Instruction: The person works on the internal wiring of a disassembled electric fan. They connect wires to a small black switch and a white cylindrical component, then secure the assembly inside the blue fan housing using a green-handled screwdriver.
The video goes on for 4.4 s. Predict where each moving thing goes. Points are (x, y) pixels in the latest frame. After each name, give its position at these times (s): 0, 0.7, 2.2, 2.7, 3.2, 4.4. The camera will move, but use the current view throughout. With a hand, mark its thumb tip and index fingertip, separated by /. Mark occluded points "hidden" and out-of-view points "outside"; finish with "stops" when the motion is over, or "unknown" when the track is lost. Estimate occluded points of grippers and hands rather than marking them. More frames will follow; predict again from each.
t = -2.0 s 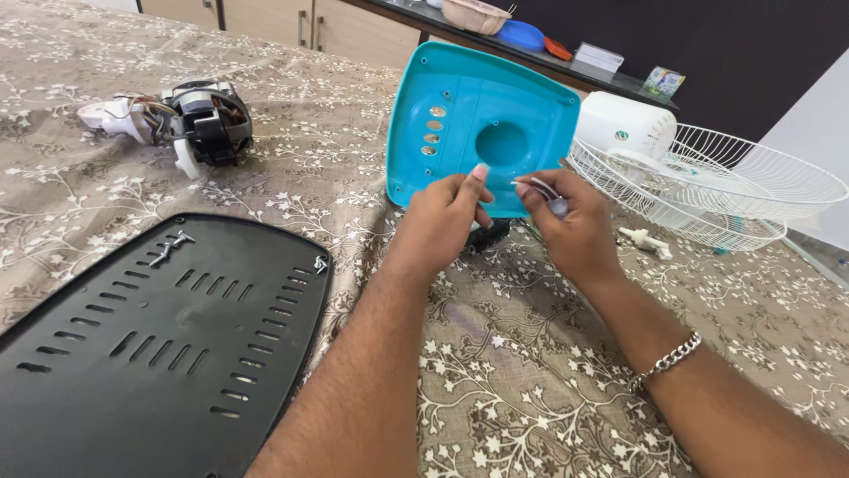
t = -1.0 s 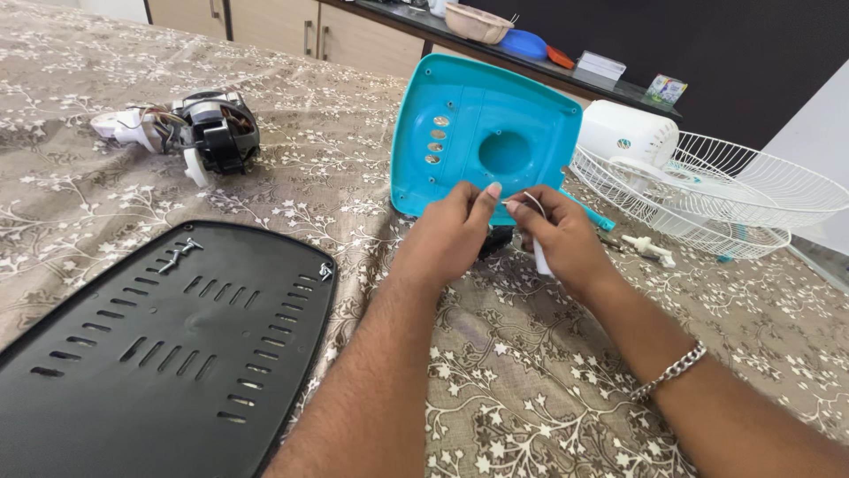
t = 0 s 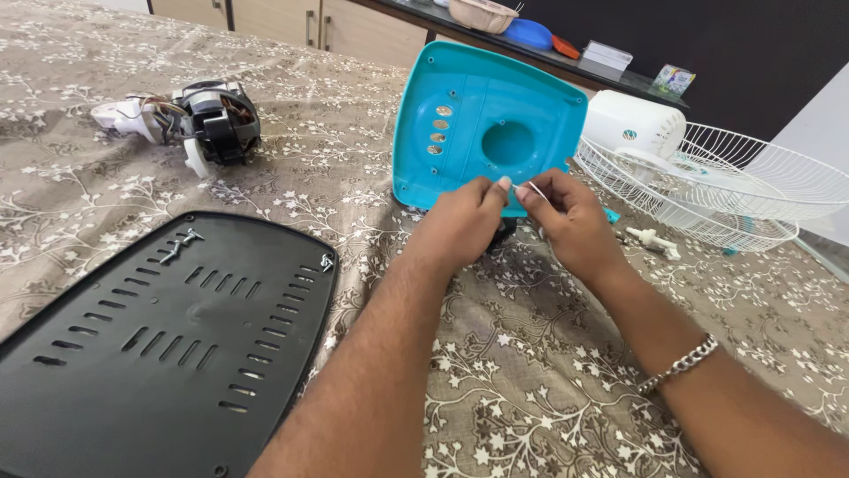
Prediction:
white cylindrical capacitor with wires: (554, 252) (560, 245) (564, 210) (561, 245) (562, 214) (564, 239)
left hand: (503, 180)/(495, 197) (519, 193)/(511, 187) (509, 180)/(504, 189) (514, 179)/(506, 183) (505, 185)/(498, 188) (514, 175)/(507, 186)
right hand: (521, 191)/(522, 200) (534, 193)/(533, 199) (523, 202)/(527, 194) (534, 193)/(545, 208) (522, 205)/(525, 198) (539, 186)/(545, 198)

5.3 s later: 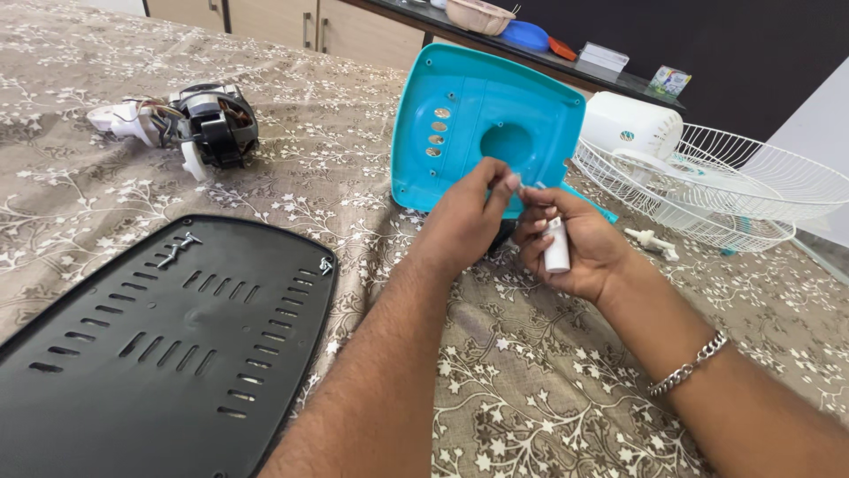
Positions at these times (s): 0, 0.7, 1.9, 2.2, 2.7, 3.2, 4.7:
white cylindrical capacitor with wires: (556, 247) (557, 251) (558, 250) (561, 247) (557, 250) (564, 210) (550, 250)
left hand: (513, 178)/(505, 177) (508, 192)/(503, 197) (511, 186)/(508, 191) (504, 172)/(504, 196) (508, 191)/(503, 197) (508, 186)/(507, 200) (508, 196)/(498, 206)

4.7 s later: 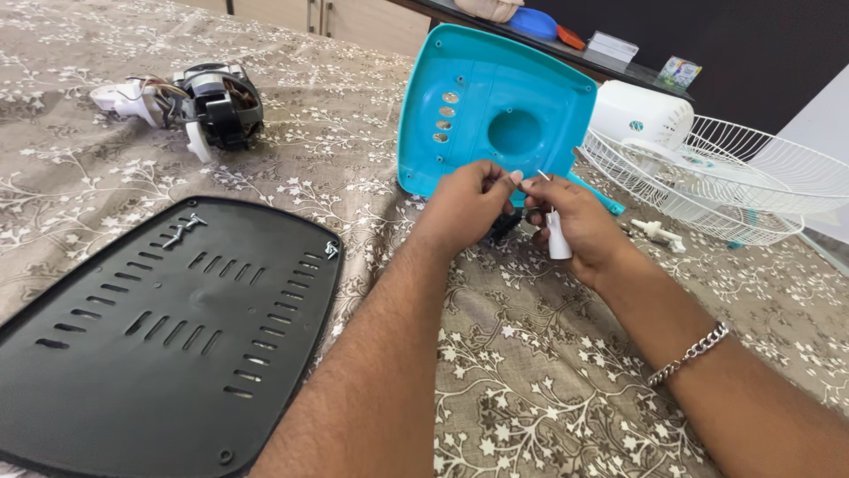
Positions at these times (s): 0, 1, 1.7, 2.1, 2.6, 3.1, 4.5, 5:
white cylindrical capacitor with wires: (557, 238) (566, 239) (569, 205) (562, 239) (553, 229) (562, 201) (561, 201) (571, 198)
left hand: (515, 182)/(505, 193) (520, 180)/(519, 176) (516, 180)/(508, 186) (517, 179)/(512, 177) (507, 170)/(501, 170) (521, 179)/(526, 162) (511, 176)/(507, 176) (495, 153)/(495, 164)
right hand: (533, 185)/(531, 192) (538, 186)/(546, 196) (529, 193)/(537, 184) (533, 188)/(527, 200) (543, 163)/(530, 180) (529, 181)/(521, 180) (522, 187)/(517, 186) (533, 185)/(528, 183)

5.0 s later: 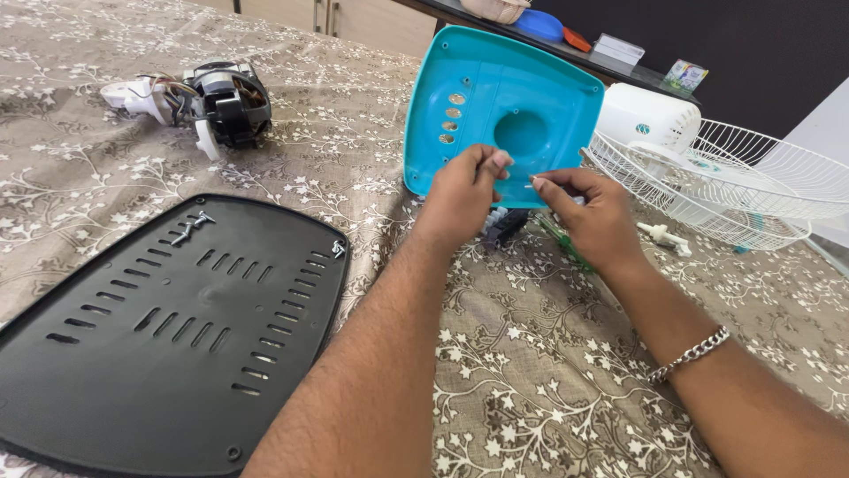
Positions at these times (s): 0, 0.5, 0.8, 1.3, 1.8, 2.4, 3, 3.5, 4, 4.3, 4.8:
white cylindrical capacitor with wires: (580, 200) (583, 193) (586, 194) (575, 201) (574, 236) (573, 204) (569, 203) (567, 239) (579, 199) (575, 200) (570, 239)
left hand: (504, 154)/(504, 165) (522, 172)/(517, 170) (534, 192)/(521, 183) (525, 183)/(519, 183) (525, 167)/(517, 168) (522, 182)/(512, 182) (517, 168)/(509, 186) (520, 183)/(515, 180) (514, 162)/(510, 193) (518, 179)/(512, 183) (526, 180)/(520, 176)
right hand: (541, 186)/(536, 184) (541, 182)/(548, 170) (548, 172)/(545, 169) (536, 191)/(540, 181) (546, 186)/(531, 195) (533, 195)/(540, 187) (531, 193)/(525, 186) (536, 189)/(525, 199) (541, 184)/(537, 185) (539, 191)/(538, 182) (538, 187)/(530, 199)

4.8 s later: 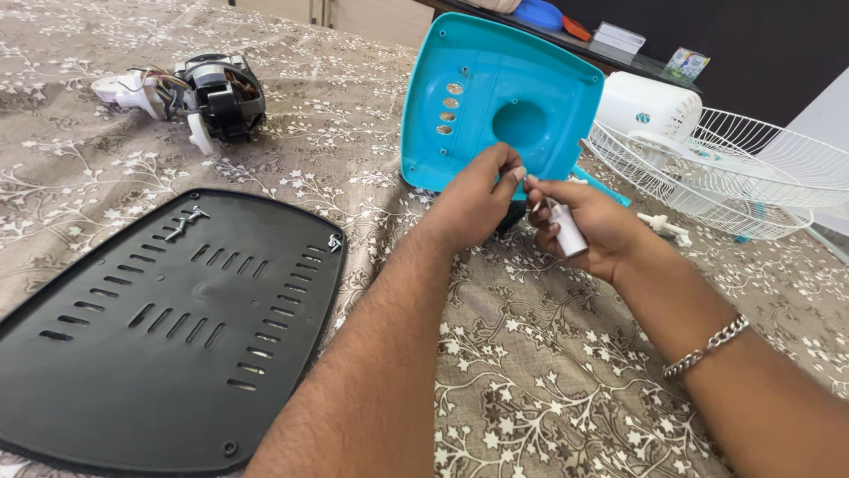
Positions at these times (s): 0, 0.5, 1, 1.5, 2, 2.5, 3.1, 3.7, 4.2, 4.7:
white cylindrical capacitor with wires: (568, 231) (566, 192) (567, 232) (568, 191) (569, 236) (565, 197) (563, 232) (558, 227) (568, 196) (567, 232)
left hand: (524, 172)/(517, 168) (514, 163)/(510, 171) (519, 175)/(513, 174) (515, 164)/(511, 177) (520, 181)/(514, 183) (514, 167)/(506, 181) (523, 167)/(507, 172) (516, 175)/(509, 175) stops

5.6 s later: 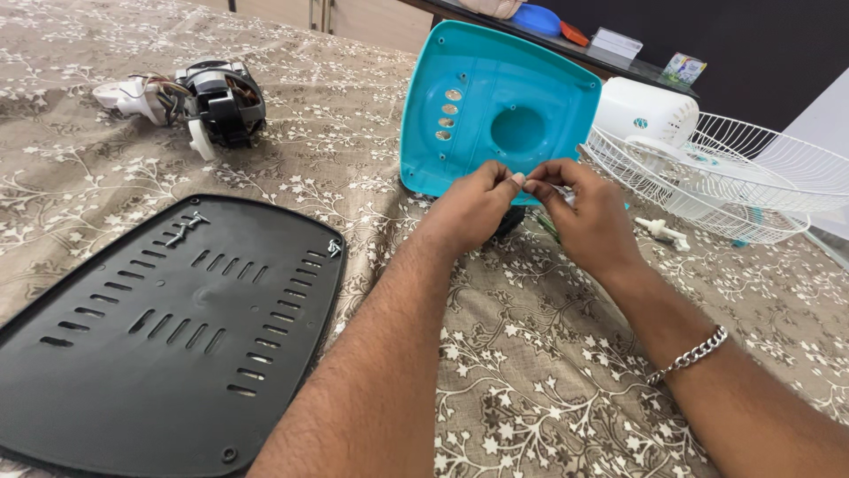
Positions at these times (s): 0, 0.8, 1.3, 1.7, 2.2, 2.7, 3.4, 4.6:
white cylindrical capacitor with wires: (568, 194) (597, 212) (588, 208) (548, 227) (544, 234) (560, 223) (558, 227) (535, 235)
black switch with white buttons: (508, 220) (515, 219) (516, 168) (495, 153) (487, 154) (508, 159) (499, 155) (487, 154)
left hand: (517, 179)/(508, 188) (533, 241)/(515, 181) (524, 179)/(511, 123) (485, 135)/(495, 133) (488, 148)/(482, 135) (525, 179)/(493, 129) (491, 137)/(486, 136) (488, 137)/(487, 129)
right hand: (532, 186)/(536, 180) (600, 147)/(582, 168) (592, 157)/(576, 165) (544, 175)/(533, 183) (515, 192)/(508, 185) (545, 164)/(536, 174) (544, 174)/(538, 176) (527, 181)/(512, 187)

